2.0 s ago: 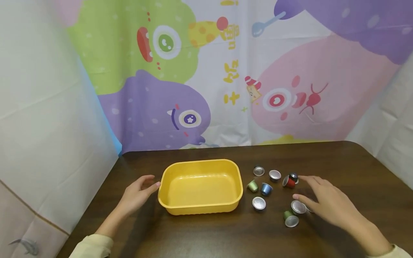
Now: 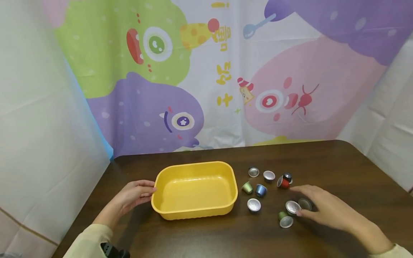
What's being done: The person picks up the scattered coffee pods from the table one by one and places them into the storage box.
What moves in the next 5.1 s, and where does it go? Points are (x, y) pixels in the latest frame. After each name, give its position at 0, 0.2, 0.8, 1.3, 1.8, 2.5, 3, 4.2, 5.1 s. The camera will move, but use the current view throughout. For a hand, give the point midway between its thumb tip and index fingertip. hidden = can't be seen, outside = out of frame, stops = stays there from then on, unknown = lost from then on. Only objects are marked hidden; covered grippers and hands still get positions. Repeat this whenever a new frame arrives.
yellow plastic storage box: (195, 191) (195, 191) (194, 198) (195, 203) (198, 210) (199, 216) (202, 218) stops
dark olive coffee pod: (305, 204) (305, 204) (305, 204) (305, 204) (306, 204) (306, 204) (308, 202) (294, 185) (272, 182)
left hand: (158, 185) (157, 185) (155, 190) (155, 196) (156, 201) (156, 207) (158, 209) (160, 209) (161, 211)
right hand: (287, 197) (290, 199) (295, 201) (295, 201) (294, 202) (295, 202) (297, 200) (284, 186) (264, 184)

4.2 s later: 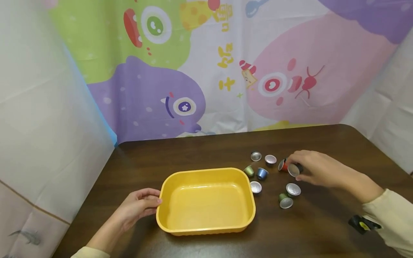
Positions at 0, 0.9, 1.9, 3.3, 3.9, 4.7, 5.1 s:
dark olive coffee pod: (295, 170) (273, 167) (256, 168) (209, 176) (190, 183) (185, 193) (184, 194)
right hand: (284, 171) (265, 169) (250, 170) (203, 178) (185, 183) (182, 189) (181, 192)

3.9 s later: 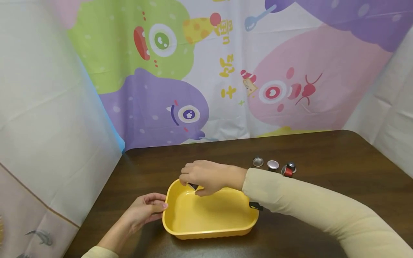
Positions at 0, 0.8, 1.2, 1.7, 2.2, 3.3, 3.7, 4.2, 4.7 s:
dark olive coffee pod: (194, 186) (190, 196) (188, 198) (188, 202) (186, 204) (182, 201) stops
right hand: (189, 186) (186, 193) (185, 196) (184, 198) (183, 199) (179, 194) (182, 188) (191, 189) (198, 182)

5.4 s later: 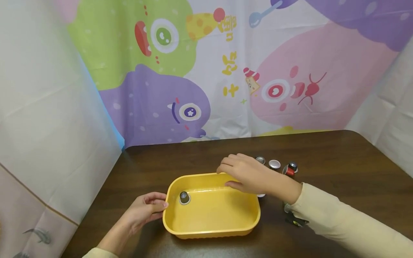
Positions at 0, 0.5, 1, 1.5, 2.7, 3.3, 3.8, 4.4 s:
coffee pod with silver-white lid: hidden hidden hidden hidden (297, 193) (294, 191) (288, 188) (282, 183)
right hand: (219, 177) (238, 177) (256, 179) (270, 182) (285, 191) (281, 190) (275, 186) (271, 181)

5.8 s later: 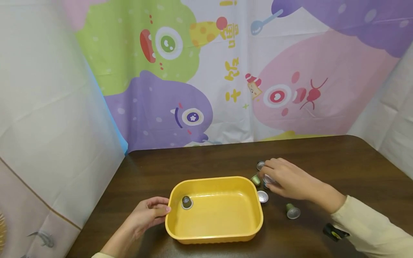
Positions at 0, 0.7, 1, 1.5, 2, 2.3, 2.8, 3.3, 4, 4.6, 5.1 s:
coffee pod with silver-white lid: (269, 180) (257, 177) (252, 178) (245, 178) (237, 179) (233, 179) (225, 182) (213, 186) (200, 194) (195, 200) (194, 200)
right hand: (259, 179) (250, 177) (244, 177) (238, 177) (229, 179) (225, 180) (218, 183) (208, 185) (197, 193) (194, 199) (193, 199)

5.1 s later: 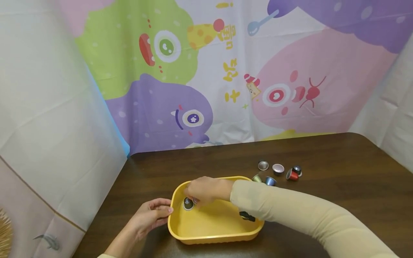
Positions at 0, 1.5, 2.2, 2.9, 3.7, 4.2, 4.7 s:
right hand: (194, 199) (210, 189) (228, 182) (248, 182) (270, 187) (278, 195) (282, 206)

